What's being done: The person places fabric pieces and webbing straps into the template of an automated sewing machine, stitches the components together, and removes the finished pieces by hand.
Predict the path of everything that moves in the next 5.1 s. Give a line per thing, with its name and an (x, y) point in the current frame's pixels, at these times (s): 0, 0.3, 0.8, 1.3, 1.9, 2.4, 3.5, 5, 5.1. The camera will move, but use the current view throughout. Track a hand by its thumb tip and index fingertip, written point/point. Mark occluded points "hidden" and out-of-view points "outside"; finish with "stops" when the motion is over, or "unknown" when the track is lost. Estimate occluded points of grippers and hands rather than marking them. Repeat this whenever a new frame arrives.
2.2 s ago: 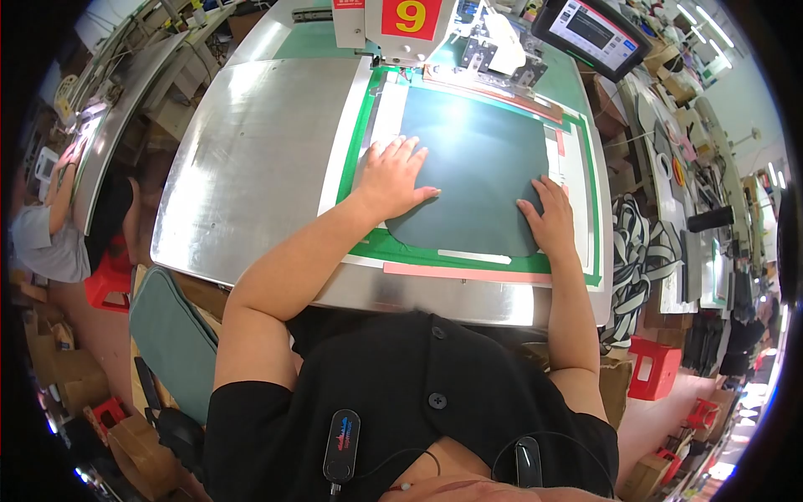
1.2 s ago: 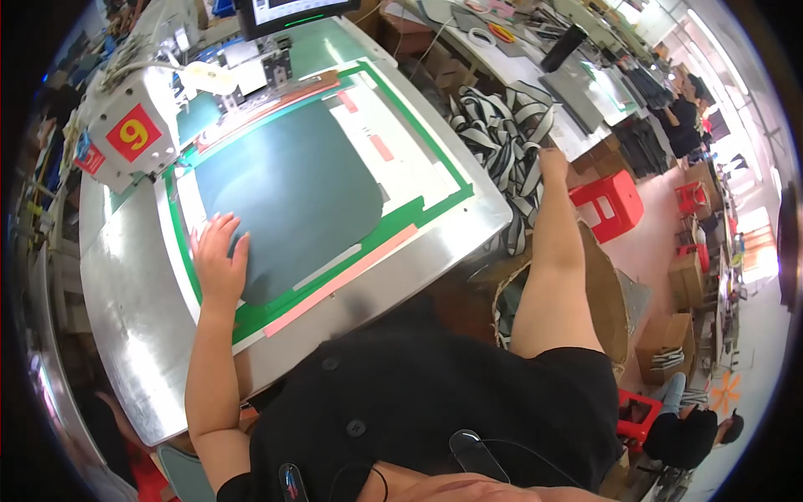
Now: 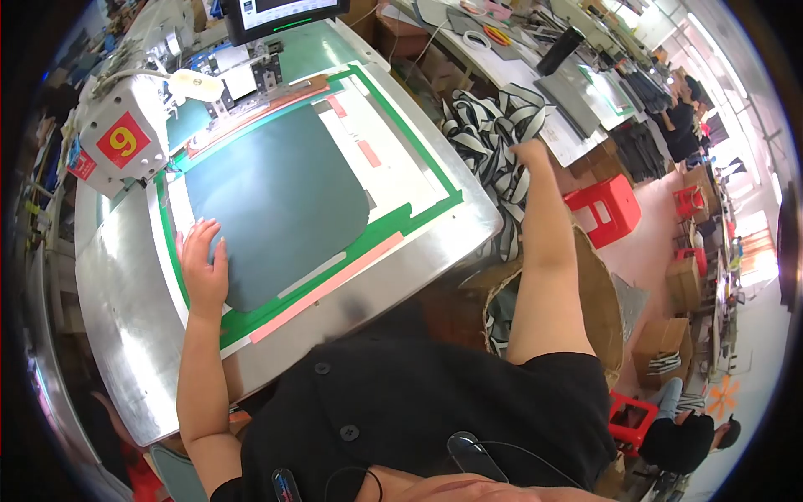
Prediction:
green fabric panel: (276, 203) (276, 203) (276, 203) (276, 203) (260, 214) (259, 212) (259, 211) (254, 218) (252, 218)
white webbing strap with dark edges: (521, 136) (537, 69) (303, 89) (277, 133) (252, 144) (252, 140) (255, 139) (261, 134) (260, 132)
left hand: (218, 243)/(216, 227) (226, 229)/(221, 209) (227, 152)/(226, 132) (180, 200)/(178, 182) (216, 201)/(197, 184) (220, 194)/(200, 177) (214, 190)/(193, 180) (204, 193)/(183, 183) (202, 193)/(181, 184)
right hand: (510, 149)/(521, 152) (538, 44)/(538, 46) (400, 55)/(395, 44) (385, 78)/(392, 77) (315, 138)/(319, 116) (317, 131)/(325, 108) (302, 135)/(314, 108) (287, 149)/(298, 120) (285, 151)/(296, 121)

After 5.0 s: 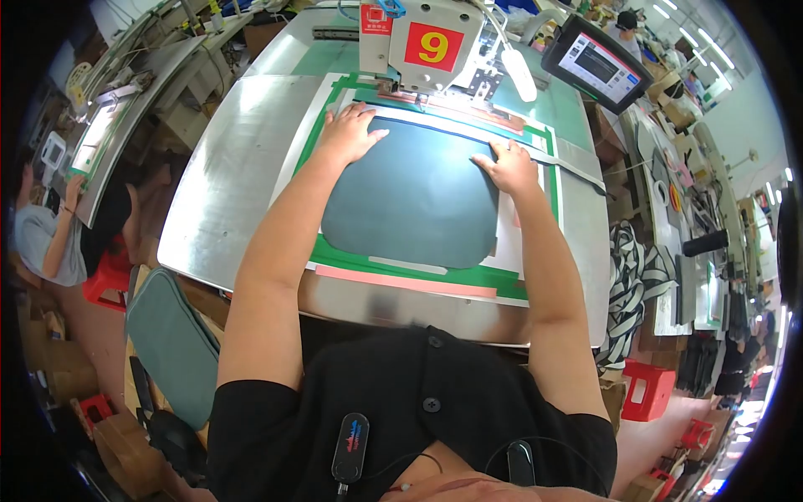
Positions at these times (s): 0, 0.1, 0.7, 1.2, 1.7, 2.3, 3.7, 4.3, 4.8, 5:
green fabric panel: (415, 188) (413, 187) (417, 198) (432, 196) (425, 192) (427, 193) (427, 184) (419, 179) (426, 182) (428, 182)
white webbing strap with dark edges: (462, 131) (462, 129) (486, 137) (489, 137) (488, 136) (485, 136) (480, 133) (469, 129) (459, 128) (456, 126)
left hand: (384, 133)/(371, 110) (383, 132)/(369, 109) (461, 149)/(461, 132) (464, 150)/(458, 130) (463, 149)/(459, 130) (465, 151)/(461, 131) (413, 134)/(410, 118) (372, 128)/(367, 112) stops
right hand: (473, 159)/(494, 144) (471, 159)/(492, 143) (465, 159)/(489, 136) (475, 161)/(490, 139) (476, 162)/(491, 137) (471, 160)/(485, 135) (483, 157)/(497, 139) (489, 153)/(501, 139) (496, 150)/(506, 141) (497, 149)/(508, 142)

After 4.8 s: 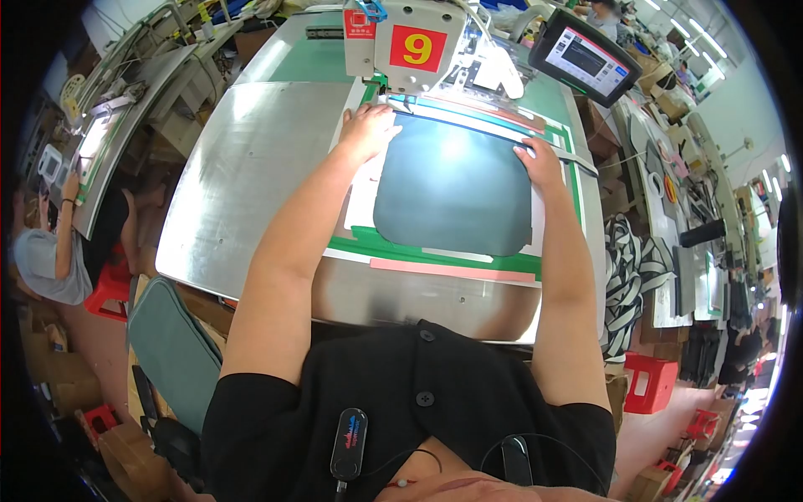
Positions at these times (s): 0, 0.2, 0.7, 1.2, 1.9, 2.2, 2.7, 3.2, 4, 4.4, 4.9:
green fabric panel: (455, 181) (457, 181) (459, 180) (423, 184) (324, 189) (282, 212) (303, 188) (336, 168) (361, 167) stops
white webbing strap with dark edges: (483, 129) (481, 127) (483, 127) (478, 130) (414, 133) (355, 304) (288, 239) (317, 191) (341, 192) stops
left hand: (397, 129)/(387, 109) (399, 133)/(390, 111) (392, 126)/(387, 113) (359, 145)/(347, 128) (301, 202)/(275, 181) (268, 180)/(240, 169) (312, 137)/(300, 115) (303, 181)/(289, 150) (307, 190)/(312, 151) stops
right hand: (517, 150)/(524, 141) (518, 149)/(526, 142) (526, 149)/(531, 141) (522, 160)/(517, 148) (434, 151)/(430, 144) (369, 293)/(351, 282) (341, 235)/(352, 188) (361, 224)/(378, 199) (406, 210)/(420, 178) stops

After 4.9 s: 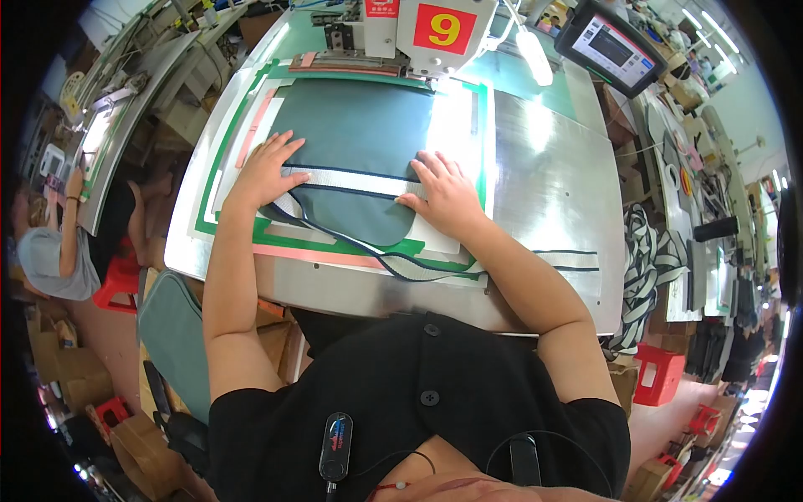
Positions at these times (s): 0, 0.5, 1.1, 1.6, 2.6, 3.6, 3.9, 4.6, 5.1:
white webbing strap with dark edges: (336, 179) (336, 179) (333, 179) (332, 179) (334, 181) (336, 191) (323, 106) (291, 95) (308, 88)
left hand: (303, 178)/(299, 141) (302, 173)/(297, 140) (312, 148)/(290, 133) (309, 145)/(289, 129) (305, 143)/(290, 126) (288, 201)/(300, 166) (218, 98)/(225, 97) (387, 130)/(383, 108) (403, 126)/(401, 100)
right hand: (401, 199)/(420, 162) (402, 198)/(418, 162) (402, 198)/(416, 162) (405, 197)/(422, 161) (405, 200)/(421, 163) (433, 222)/(404, 187) (469, 154)/(464, 153) (409, 141)/(414, 116) (411, 138)/(427, 110)

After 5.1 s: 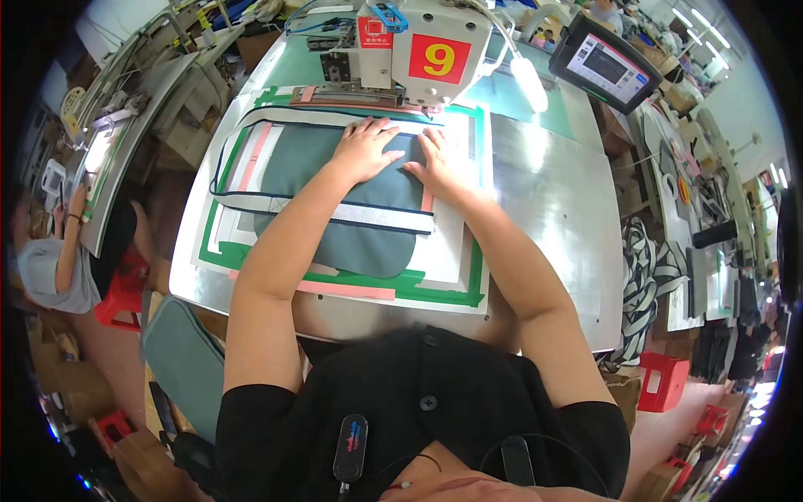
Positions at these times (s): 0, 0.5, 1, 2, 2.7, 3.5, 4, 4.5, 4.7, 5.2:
green fabric panel: (351, 192) (351, 192) (346, 193) (349, 192) (355, 189) (352, 190) (379, 192) (399, 177) (394, 178) (405, 185)
white webbing strap with dark edges: (304, 118) (306, 118) (341, 123) (347, 122) (354, 124) (348, 121) (358, 120) (369, 109) (364, 110) (373, 115)
left hand: (398, 154)/(395, 128) (396, 154)/(392, 127) (327, 138)/(320, 120) (318, 137)/(313, 120) (327, 139)/(324, 121) (332, 143)/(327, 121) (344, 145)/(345, 117) (347, 131)/(346, 113) (346, 133)/(347, 111) (355, 144)/(359, 123)
right hand: (406, 167)/(421, 138) (405, 167)/(420, 136) (404, 164)/(420, 134) (406, 160)/(426, 135) (412, 161)/(430, 136) (368, 144)/(372, 137) (375, 141)/(360, 128) (393, 129)/(381, 116) (390, 130)/(381, 118) (390, 133)/(384, 126)

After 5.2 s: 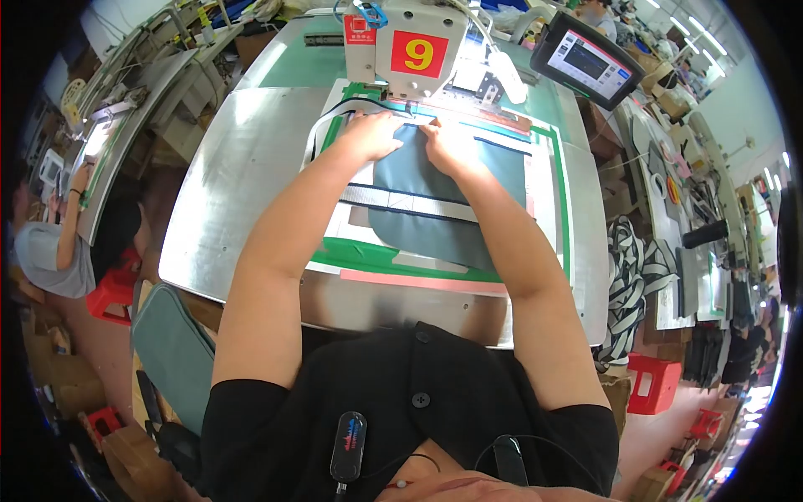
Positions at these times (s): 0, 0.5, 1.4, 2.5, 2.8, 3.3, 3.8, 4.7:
green fabric panel: (444, 188) (449, 196) (430, 179) (410, 183) (410, 183) (410, 183) (410, 183) (556, 223)
white webbing strap with dark edges: (412, 119) (416, 124) (413, 113) (348, 106) (348, 106) (348, 106) (348, 106) (497, 152)
green fabric panel: (173, 356) (173, 356) (173, 356) (198, 368) (197, 367) (201, 359) (177, 322) (346, 245)
left hand: (397, 146)/(398, 126) (401, 150)/(407, 125) (387, 131)/(380, 114) (236, 337)/(215, 338) (229, 347)/(218, 347) (212, 347)/(211, 354) (216, 304)/(206, 298) (391, 219)/(379, 177)
right hand: (431, 138)/(423, 131) (434, 143)/(429, 136) (472, 150)/(474, 143) (576, 190)/(578, 182) (579, 193)/(581, 185) (575, 192)/(578, 184) (548, 193)/(552, 178) (539, 250)/(533, 245)

